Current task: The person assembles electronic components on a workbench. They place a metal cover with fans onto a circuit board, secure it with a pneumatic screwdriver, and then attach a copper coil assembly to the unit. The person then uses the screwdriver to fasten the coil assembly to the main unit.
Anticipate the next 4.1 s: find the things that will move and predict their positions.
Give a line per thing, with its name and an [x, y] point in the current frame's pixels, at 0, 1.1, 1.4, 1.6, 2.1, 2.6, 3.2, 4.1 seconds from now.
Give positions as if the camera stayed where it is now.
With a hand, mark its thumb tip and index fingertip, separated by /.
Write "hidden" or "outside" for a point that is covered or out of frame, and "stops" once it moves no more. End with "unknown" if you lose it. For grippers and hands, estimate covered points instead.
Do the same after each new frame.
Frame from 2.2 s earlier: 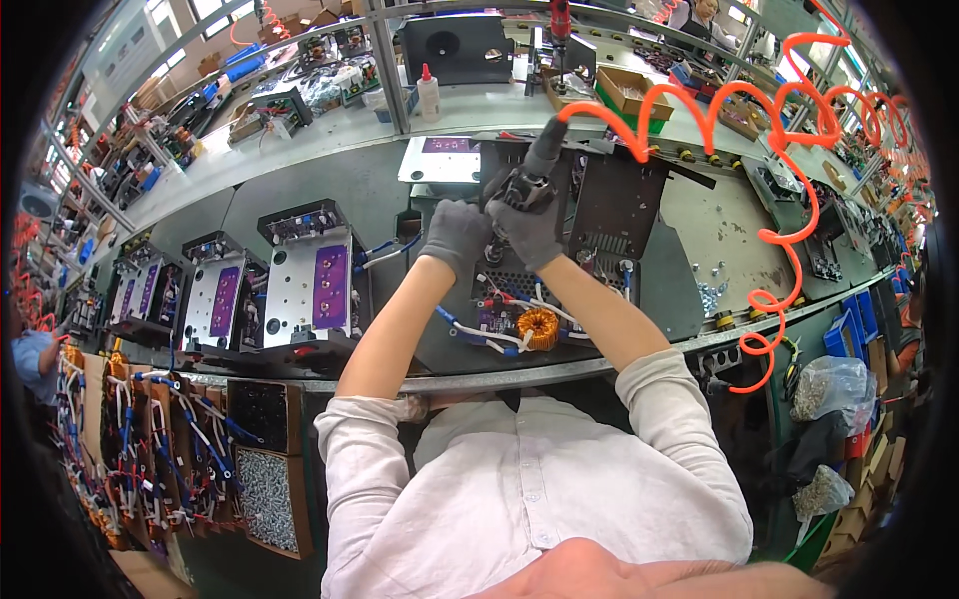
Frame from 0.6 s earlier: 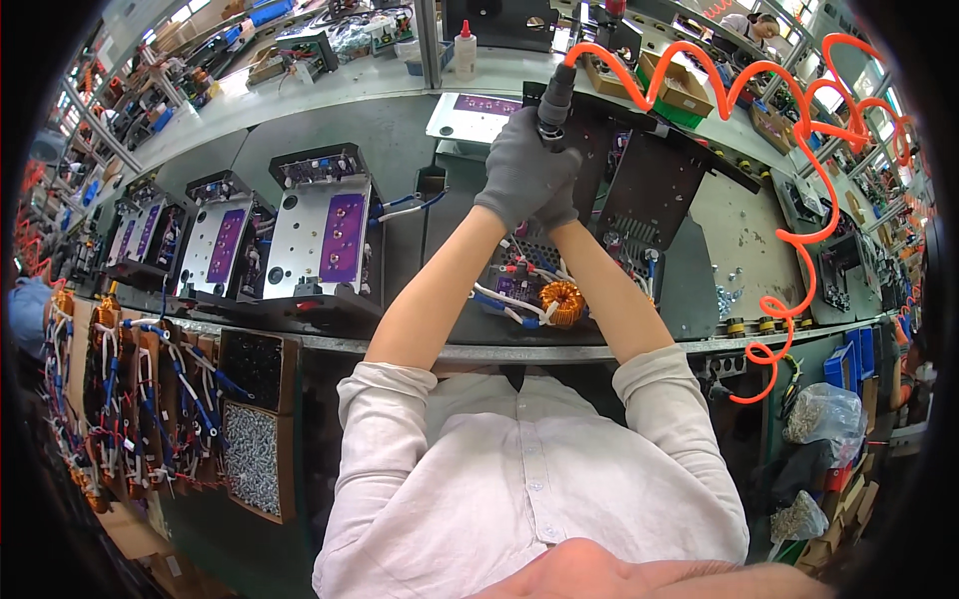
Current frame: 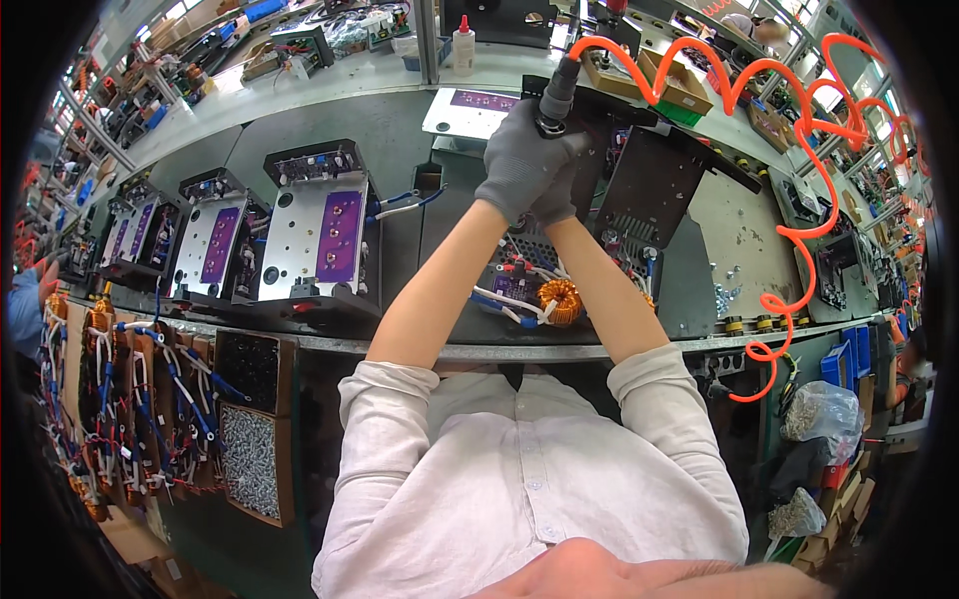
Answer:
black pistol-grip pneumatic driver: [553, 118] [525, 126] [527, 124] [526, 125] [527, 125] [645, 179] [771, 420] hidden
black metal chassis with fan: [527, 244] [558, 180] [563, 184] [564, 189] [565, 186] [553, 216] [574, 204] [572, 205]
black metal chassis with fan: [644, 205] [644, 205] [644, 205] [644, 205] [644, 205] [644, 205] [644, 205] [668, 226]
copper coil with wires: [559, 302] [559, 302] [559, 302] [559, 302] [559, 302] [559, 302] [559, 302] [579, 305]
left hand: [568, 138]/[544, 114] [519, 225]/[498, 217] [515, 225]/[501, 222] [513, 219]/[502, 223] [519, 221]/[506, 223] [539, 254]/[525, 238] [559, 318]/[557, 264] [557, 327]/[564, 279]
right hand: [509, 151]/[524, 131] [499, 152]/[500, 145] [499, 151]/[502, 141] [497, 151]/[502, 141] [498, 154]/[506, 140] [586, 198]/[594, 169] [760, 402]/[774, 401] [646, 339]/[660, 308]

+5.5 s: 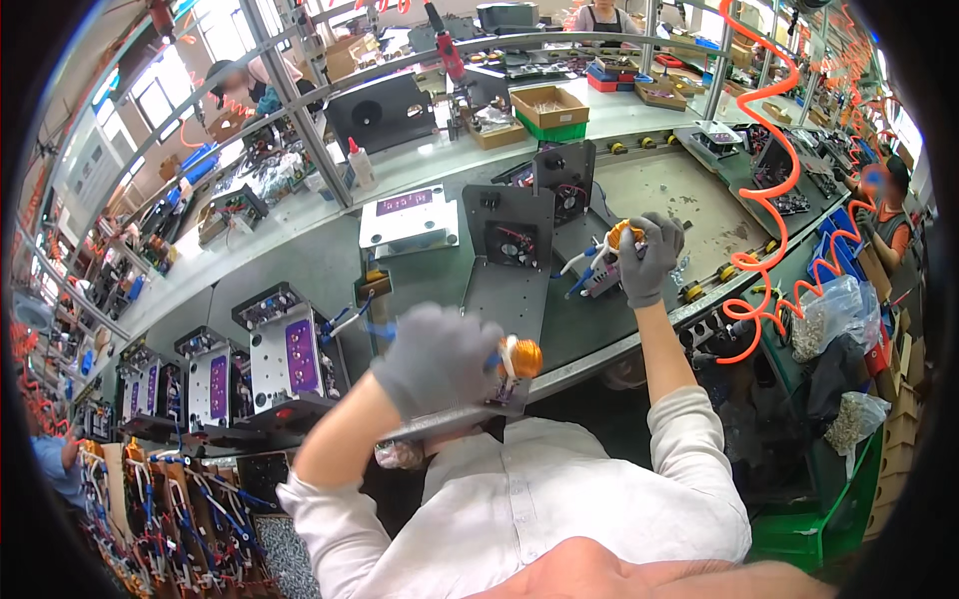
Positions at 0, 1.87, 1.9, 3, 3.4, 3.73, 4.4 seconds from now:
black metal chassis with fan: [502, 299] [478, 303] [478, 303] [482, 295] [478, 292] [464, 292] [416, 296]
copper coil with wires: [521, 358] [510, 303] [502, 301] [481, 318] [469, 326] [450, 313] hidden
copper coil with wires: [625, 237] [608, 263] stops
left hand: [485, 356]/[485, 339] [444, 281]/[435, 275] [439, 281]/[430, 275] [483, 399]/[450, 362] [495, 349]/[466, 338] [430, 291]/[421, 301] [430, 399]/[432, 386]
right hand: [628, 233]/[637, 223] [547, 351]/[541, 338] [551, 352]/[540, 341] [478, 336]/[476, 314] [468, 336]/[455, 323] [489, 334]/[484, 297] [370, 350]/[400, 329]

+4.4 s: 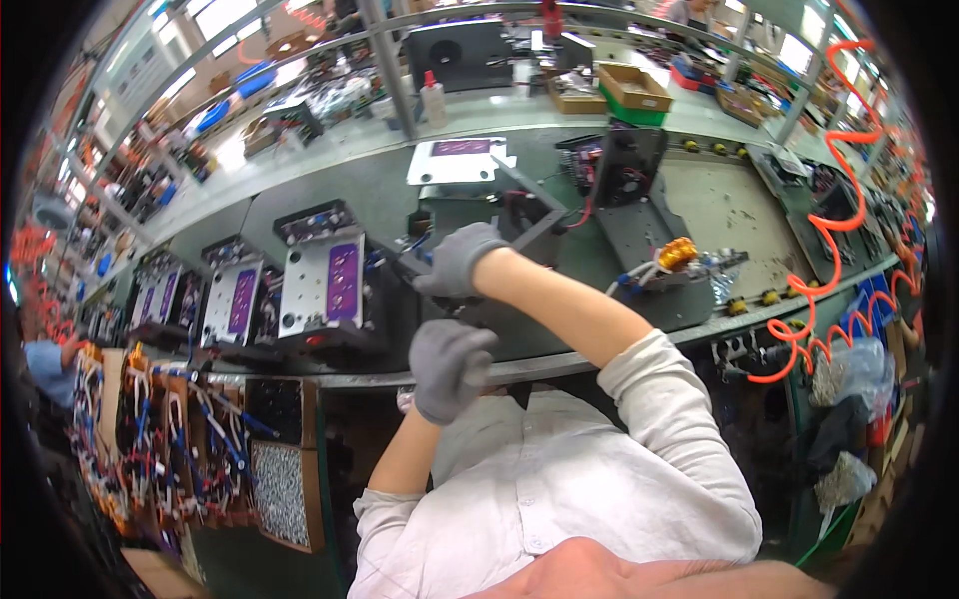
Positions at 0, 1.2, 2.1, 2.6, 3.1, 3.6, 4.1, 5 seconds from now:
black metal chassis with fan: [487, 240] [620, 204] [620, 204] [620, 204] [620, 204] [620, 204] [531, 264] [479, 262]
black metal chassis with fan: [641, 222] [651, 246] [637, 250] [637, 245] [657, 247] [655, 247] [656, 258] [627, 246]
copper coil with wires: hidden [661, 260] [658, 267] [629, 260] [593, 262] [544, 265] [479, 270] hidden
copper coil with wires: [676, 255] [659, 260] [659, 267] [631, 259] [638, 264] [645, 269] [654, 275] hidden
left hand: [485, 349]/[487, 337] [674, 198]/[681, 192] [624, 234]/[615, 228] [647, 273]/[641, 242] [661, 257]/[638, 253] [644, 231]/[623, 234] [498, 281]/[486, 261] [486, 275]/[474, 259]
right hand: [422, 286]/[454, 271] [677, 272]/[682, 234] [655, 319]/[663, 319] [618, 273]/[623, 254] [616, 289]/[600, 266] [622, 312]/[645, 264] [641, 295]/[680, 292] [611, 258]/[652, 251]

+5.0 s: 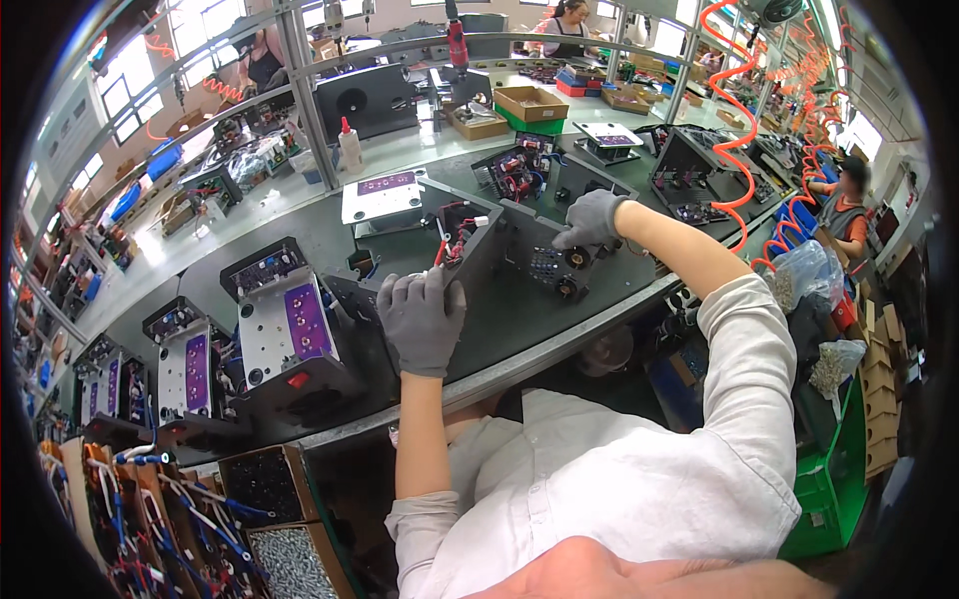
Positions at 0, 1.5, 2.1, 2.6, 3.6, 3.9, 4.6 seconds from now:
silver straight pneumatic screwdriver: hidden [678, 330] [625, 374] [569, 343] [571, 362] [586, 383] [569, 391]
small silver screws: hidden hidden hidden hidden [482, 338] [512, 300] [525, 290]
left hand: [451, 282]/[438, 268] [431, 293]/[420, 276] [408, 422]/[405, 421] [296, 580]/[280, 571] [474, 350]/[471, 339] [493, 315]/[490, 301] [458, 340]/[472, 341]
right hand: [555, 246]/[589, 233] [692, 320]/[677, 332] [672, 373]/[613, 352] [598, 348]/[546, 325] [599, 374]/[554, 339] [616, 397]/[569, 356] [604, 402]/[554, 392]

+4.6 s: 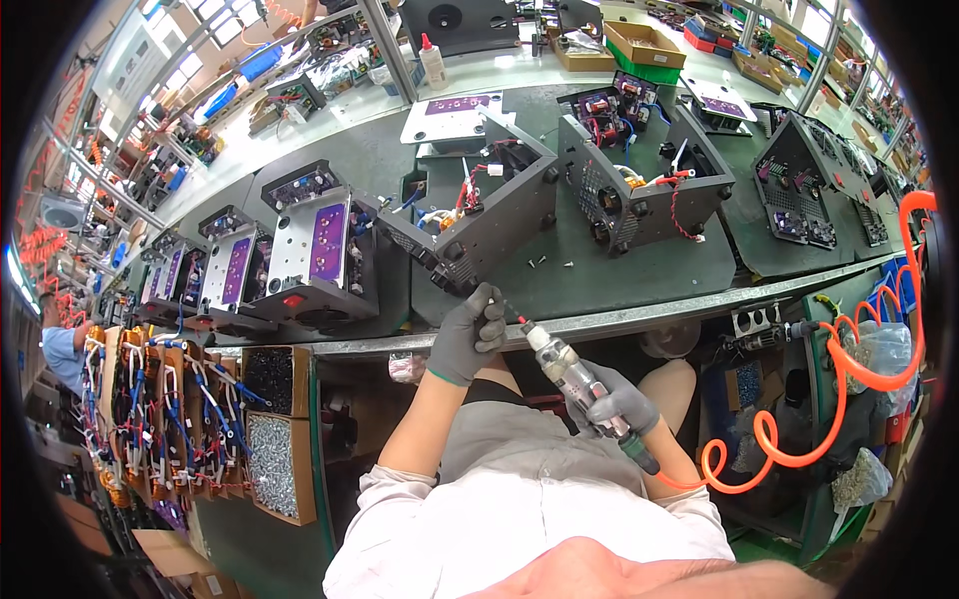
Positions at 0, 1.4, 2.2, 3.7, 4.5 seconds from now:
silver straight pneumatic screwdriver: [578, 382] [570, 350] [548, 353] [571, 372] [558, 384]
left hand: [478, 289]/[495, 294] [464, 221]/[432, 179] [475, 177]/[447, 214] [496, 262]/[518, 276] [474, 266]/[494, 283]
right hand: [595, 417]/[558, 379] [570, 393]/[555, 334] [545, 372]/[529, 331] [574, 379]/[549, 358] [562, 415]/[535, 365]

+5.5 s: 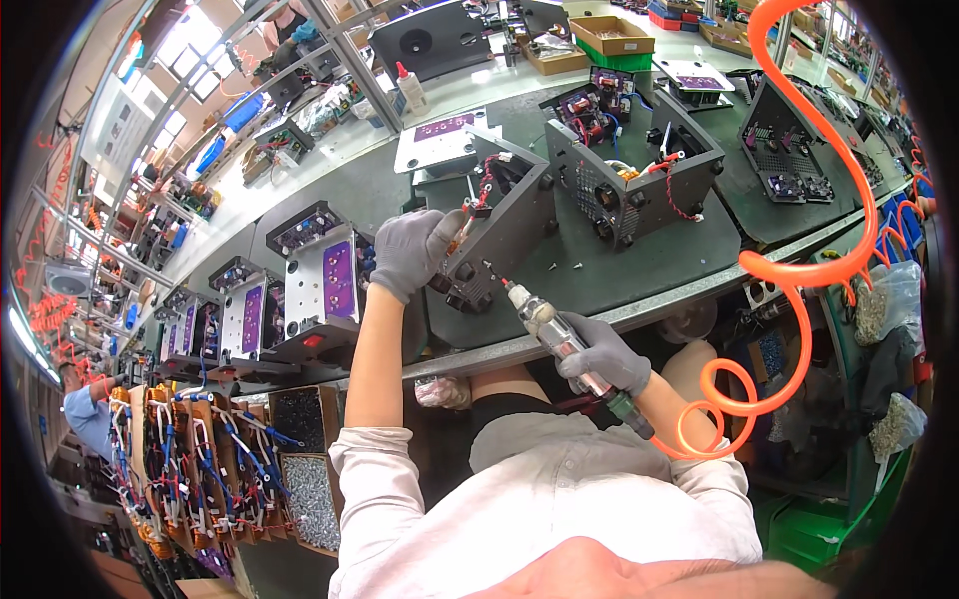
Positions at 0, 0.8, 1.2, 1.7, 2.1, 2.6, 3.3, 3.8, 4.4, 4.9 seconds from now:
silver straight pneumatic screwdriver: [569, 349] [610, 347] [613, 362] [652, 382] [659, 384] [669, 383] [685, 329] [675, 319] [671, 331] [633, 347]
left hand: [458, 216]/[439, 238] [477, 306]/[488, 306] [526, 271]/[545, 281] [576, 311]/[566, 304] [576, 288]/[571, 288] [608, 265]/[609, 274] [647, 174]/[625, 162] [651, 152]/[614, 169] [651, 158]/[628, 157] [536, 257]/[551, 266]
right hand: [564, 368]/[545, 323] [604, 338]/[587, 328] [617, 366]/[589, 350] [657, 385]/[631, 369] [668, 398]/[637, 372] [682, 410]/[646, 365] [686, 350]/[667, 306] [675, 333]/[658, 296] [671, 332]/[647, 308] [631, 344]/[607, 332]

